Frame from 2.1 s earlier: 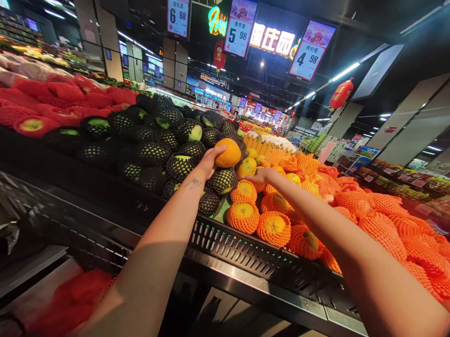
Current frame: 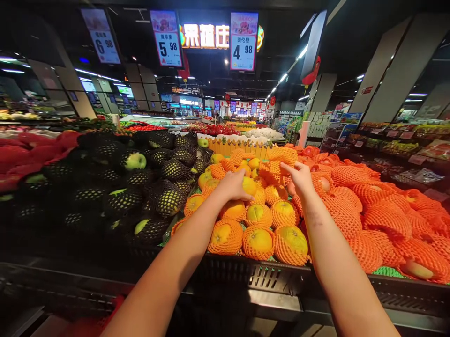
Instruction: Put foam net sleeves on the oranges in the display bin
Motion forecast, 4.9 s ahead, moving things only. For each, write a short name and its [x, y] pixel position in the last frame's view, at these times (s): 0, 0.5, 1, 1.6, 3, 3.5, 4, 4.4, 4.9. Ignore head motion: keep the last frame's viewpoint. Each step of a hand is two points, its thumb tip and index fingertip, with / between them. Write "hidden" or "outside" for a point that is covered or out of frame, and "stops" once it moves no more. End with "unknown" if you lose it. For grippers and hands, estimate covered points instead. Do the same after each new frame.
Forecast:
orange foam net sleeve: [281, 157] [272, 176] [274, 205] [266, 176] [256, 183] [242, 178] [249, 186] [250, 193] [250, 193]
left hand: [252, 201]/[248, 180] [258, 184]/[256, 177] [258, 192]/[256, 186] [264, 172]/[248, 180] [254, 170]/[250, 168] [234, 183]/[227, 184] [236, 192]/[237, 193] [232, 199]/[235, 193] [237, 191]/[239, 186]
right hand: [280, 165]/[287, 168] [282, 177]/[282, 175] [289, 213]/[281, 203] [267, 173]/[279, 165] [259, 180]/[251, 171] [256, 179]/[258, 182] [257, 193]/[264, 192] [253, 177]/[253, 197] [245, 209]/[254, 183]

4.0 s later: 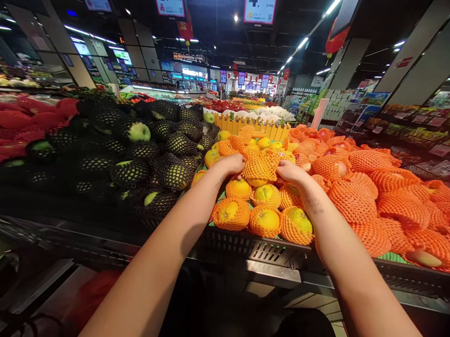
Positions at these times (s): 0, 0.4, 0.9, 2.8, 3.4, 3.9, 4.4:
orange: [258, 174] [261, 174] [261, 173] [278, 114] [289, 133] hidden hidden
orange foam net sleeve: [259, 166] [261, 173] [260, 172] [274, 116] [287, 135] hidden hidden
left hand: [245, 171]/[246, 172] [241, 177]/[245, 171] [247, 169]/[250, 164] [279, 133]/[268, 108] [281, 142]/[284, 125] [279, 142]/[276, 140] unknown
right hand: [268, 173]/[276, 172] [266, 154]/[264, 176] [255, 188]/[264, 162] [308, 131]/[300, 149] [285, 170]/[283, 165] [296, 163]/[289, 159] [312, 139]/[319, 145]

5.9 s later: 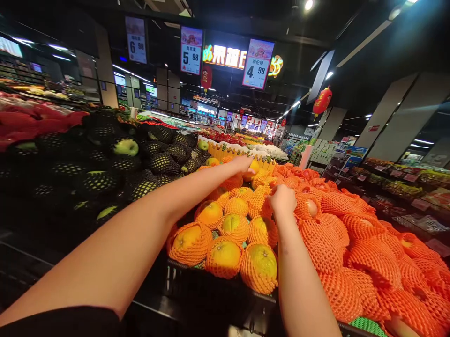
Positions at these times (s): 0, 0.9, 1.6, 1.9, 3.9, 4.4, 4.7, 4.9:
orange: [253, 168] [238, 190] hidden hidden hidden [243, 176] [246, 186] [246, 185]
orange foam net sleeve: [273, 190] [254, 174] [251, 185] [242, 188] hidden [242, 178] [245, 186] [244, 184]
right hand: [271, 195]/[272, 193] [261, 172]/[267, 176] [262, 175]/[267, 179] [250, 185]/[253, 188] unknown

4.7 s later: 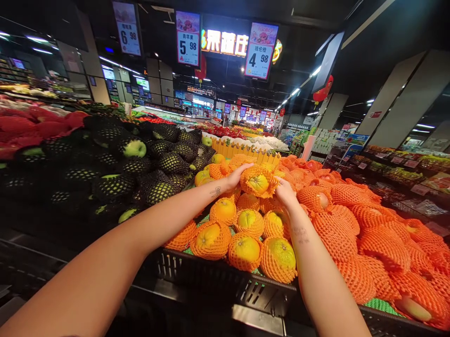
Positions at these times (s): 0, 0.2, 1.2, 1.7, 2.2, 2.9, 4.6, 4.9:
orange: [259, 183] [260, 181] [267, 175] [267, 163] [267, 153] hidden hidden hidden
orange foam net sleeve: [258, 183] [258, 181] [265, 178] [266, 165] [267, 155] hidden hidden hidden

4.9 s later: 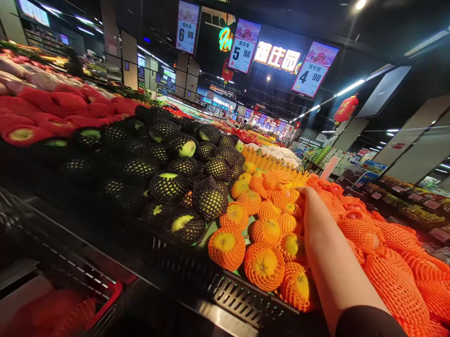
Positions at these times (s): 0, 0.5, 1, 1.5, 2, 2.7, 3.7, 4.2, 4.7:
orange: hidden [322, 175] [337, 210] [333, 230] [339, 236] [355, 246] stops
orange foam net sleeve: hidden hidden hidden hidden [341, 225] [345, 212] [319, 210] [315, 215] [330, 226]
right hand: [291, 183]/[297, 186] [310, 173]/[325, 172] [315, 214]/[323, 194] [314, 243]/[311, 209] [353, 215]/[343, 211] [356, 215]/[355, 215] [354, 216]/[334, 215] [323, 220]/[328, 220] [360, 231]/[350, 222]

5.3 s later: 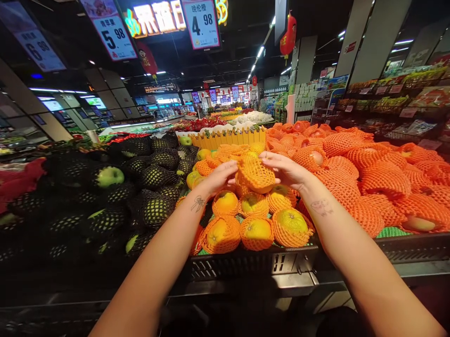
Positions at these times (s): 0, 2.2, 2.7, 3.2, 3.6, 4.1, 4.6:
orange: [259, 181] [258, 174] [251, 168] [247, 174] [247, 176] [246, 174] [252, 160]
orange foam net sleeve: [255, 172] [259, 174] [253, 170] [248, 174] [250, 177] [250, 176] [255, 161]
left hand: [245, 165]/[241, 173] [244, 165]/[251, 173] [236, 156]/[250, 158] [240, 158]/[243, 163] [246, 159]/[237, 170] [238, 151]/[229, 168] [254, 161]/[254, 155]

